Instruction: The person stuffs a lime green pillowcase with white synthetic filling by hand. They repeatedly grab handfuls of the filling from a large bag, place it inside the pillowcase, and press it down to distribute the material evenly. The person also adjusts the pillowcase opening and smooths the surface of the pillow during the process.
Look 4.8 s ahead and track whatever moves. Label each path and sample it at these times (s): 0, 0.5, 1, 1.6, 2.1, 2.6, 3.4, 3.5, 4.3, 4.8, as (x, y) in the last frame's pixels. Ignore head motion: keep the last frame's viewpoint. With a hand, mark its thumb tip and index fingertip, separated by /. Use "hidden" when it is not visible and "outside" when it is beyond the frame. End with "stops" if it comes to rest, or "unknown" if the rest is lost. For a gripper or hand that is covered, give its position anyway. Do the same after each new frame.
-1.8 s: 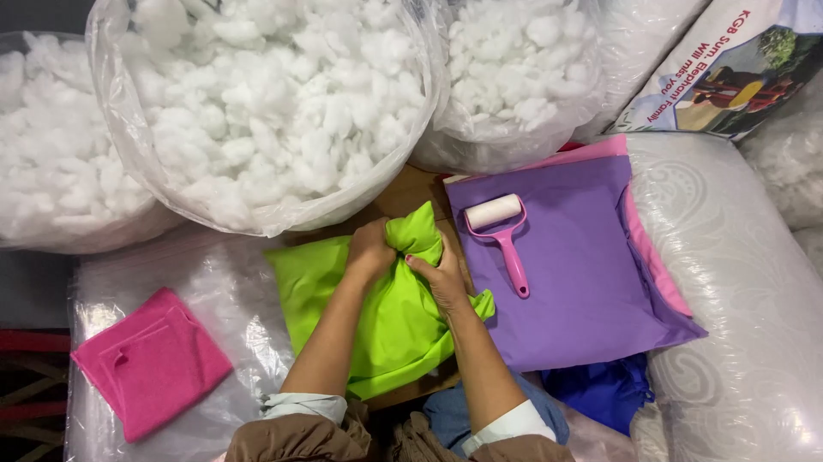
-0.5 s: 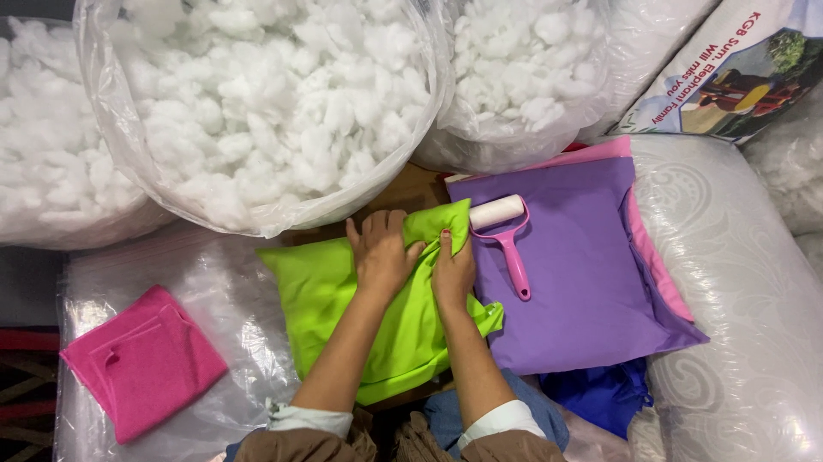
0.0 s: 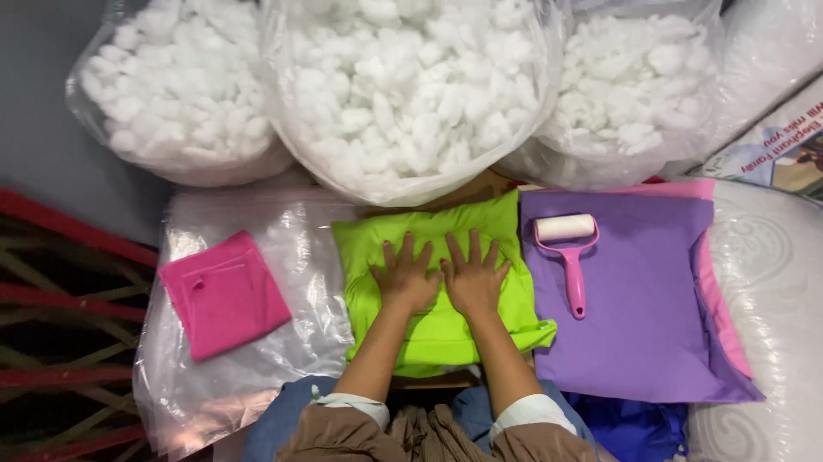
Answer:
lime green pillowcase: (437, 282) (441, 288) (457, 296) (458, 294) (432, 290) (441, 280) (445, 285) (444, 286) (437, 268) (441, 269)
left hand: (441, 271)/(429, 247) (384, 245)/(378, 258) (413, 262)/(408, 260) (406, 260)/(417, 269) (385, 253)/(356, 233) (435, 275)/(415, 251) (470, 354)/(453, 297) (467, 378)/(459, 309) (415, 348)/(423, 295) (377, 346)/(374, 336)
right hand: (444, 260)/(449, 237) (407, 268)/(401, 255) (446, 250)/(431, 233) (413, 243)/(402, 235) (448, 263)/(464, 245) (460, 266)/(472, 251) (479, 374)/(477, 303) (470, 377)/(464, 309) (494, 344)/(492, 280) (540, 320)/(537, 306)

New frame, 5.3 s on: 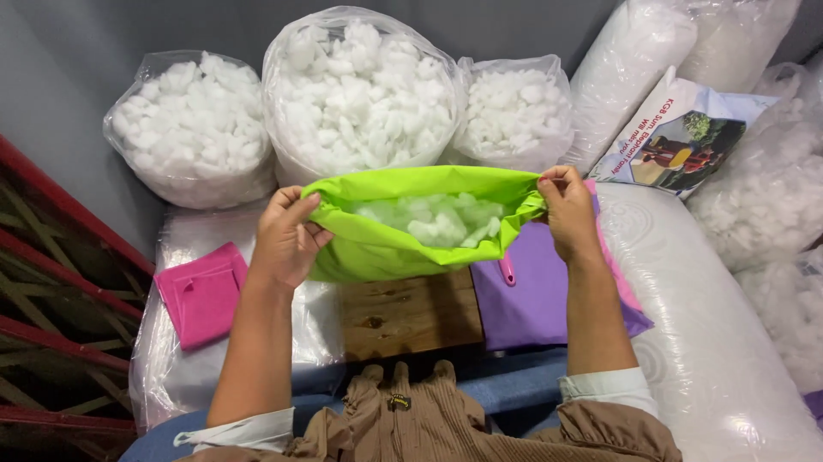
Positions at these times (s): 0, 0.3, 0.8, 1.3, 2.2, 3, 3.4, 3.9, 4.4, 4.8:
lime green pillowcase: (418, 234) (412, 282) (393, 267) (392, 279) (389, 275) (392, 278) (390, 281) (394, 288) (391, 284) (391, 279)
left hand: (318, 195)/(306, 195) (319, 215)/(312, 204) (310, 326)/(315, 318) (369, 315)/(344, 294) (383, 258)/(374, 244) (407, 246)/(403, 232) (411, 227)/(411, 208) (417, 240)/(421, 230) (428, 226)/(419, 219) (383, 261)/(366, 247)
right hand: (541, 181)/(545, 177) (528, 194)/(527, 194) (491, 294)/(482, 288) (422, 292)/(430, 268) (391, 251)/(400, 231) (412, 234)/(417, 221) (430, 232)/(437, 224) (436, 236)/(440, 225) (450, 226)/(448, 219) (388, 253)/(395, 235)

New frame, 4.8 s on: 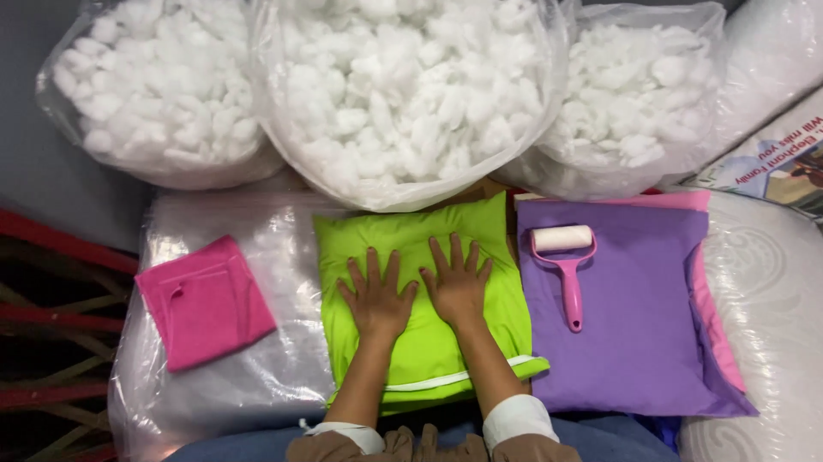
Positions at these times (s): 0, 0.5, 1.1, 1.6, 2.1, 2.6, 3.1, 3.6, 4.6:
lime green pillowcase: (422, 303) (427, 305) (429, 303) (423, 298) (418, 295) (421, 297) (423, 296) (452, 299) (453, 305)
left hand: (414, 283)/(394, 256) (357, 261)/(325, 254) (370, 244)/(369, 238) (406, 280)/(395, 255) (414, 275)/(396, 249) (413, 308)/(398, 282) (366, 378)/(348, 359) (338, 315)/(334, 316) (357, 297)/(368, 300)
right hand: (421, 268)/(432, 241) (363, 281)/(364, 254) (384, 235)/(389, 225) (421, 270)/(434, 241) (436, 256)/(444, 229) (453, 299)/(458, 270) (534, 374)/(524, 338) (586, 281)/(584, 276) (566, 269)/(563, 262)

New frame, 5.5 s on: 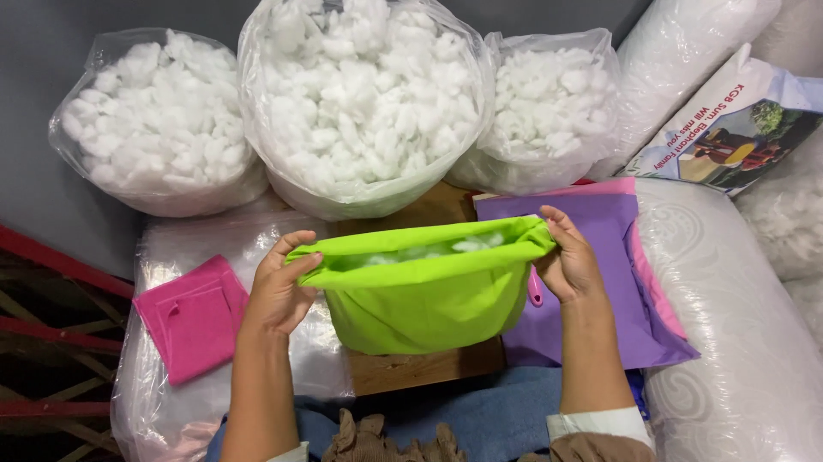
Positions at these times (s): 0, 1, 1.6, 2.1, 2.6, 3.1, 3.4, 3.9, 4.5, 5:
lime green pillowcase: (424, 287) (408, 272) (404, 291) stops
handful of white filling: hidden hidden hidden hidden hidden hidden (375, 124) (403, 146) (420, 297) (412, 315)
left hand: (319, 261)/(312, 240) (344, 280)/(346, 283) (382, 336)/(375, 306) (353, 291)/(354, 297) (403, 305)/(397, 280) (381, 155)/(374, 112) (371, 138)/(375, 143) (411, 182)/(407, 175) (399, 323)/(387, 321) (394, 330)/(398, 320)
right hand: (548, 225)/(545, 213) (489, 277)/(494, 250) (463, 306)/(460, 299) (442, 261)/(444, 261) (426, 290)/(416, 262) (391, 148)/(394, 110) (394, 136)/(391, 136) (417, 176)/(414, 166) (451, 302)/(443, 266) (435, 313)/(423, 305)

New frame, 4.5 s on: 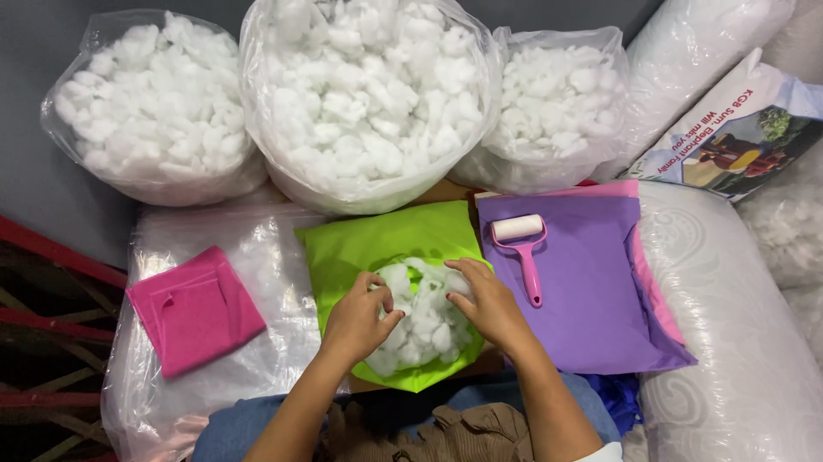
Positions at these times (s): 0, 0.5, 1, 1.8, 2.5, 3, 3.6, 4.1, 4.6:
handful of white filling: (422, 293) (412, 310) (410, 304) (416, 310) hidden hidden hidden hidden hidden
left hand: (399, 318)/(387, 316) (394, 325)/(397, 314) (408, 327)/(409, 281) (391, 333)/(408, 287) (411, 332)/(404, 327) (393, 330)/(394, 295) (426, 339)/(416, 294) (405, 323)/(391, 320) (421, 323)/(424, 303)
right hand: (453, 298)/(446, 262) (436, 309)/(423, 300) (430, 338)/(405, 286) (445, 323)/(430, 290) (437, 328)/(429, 312) (414, 373)/(402, 311) (436, 330)/(416, 296) (466, 294)/(464, 273) (435, 313)/(431, 291)

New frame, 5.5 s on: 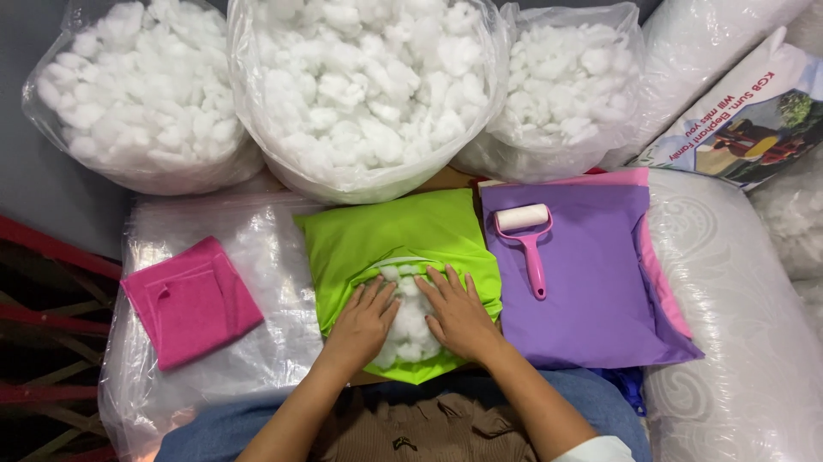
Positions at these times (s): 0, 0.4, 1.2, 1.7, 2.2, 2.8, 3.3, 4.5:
handful of white filling: hidden hidden hidden (352, 145) (406, 162) (400, 272) (395, 278) (419, 283)
left hand: (388, 320)/(395, 305) (405, 328)/(404, 288) (418, 287)/(419, 242) (331, 160)/(330, 150) (399, 174)/(399, 148) (378, 310)/(372, 270) (364, 296)/(367, 293) (401, 304)/(407, 275)
right hand: (427, 320)/(415, 281) (425, 334)/(409, 284) (429, 276)/(432, 224) (354, 176)/(348, 139) (425, 142)/(420, 134) (450, 281)/(445, 252) (420, 271)/(416, 265) (435, 298)/(433, 247)

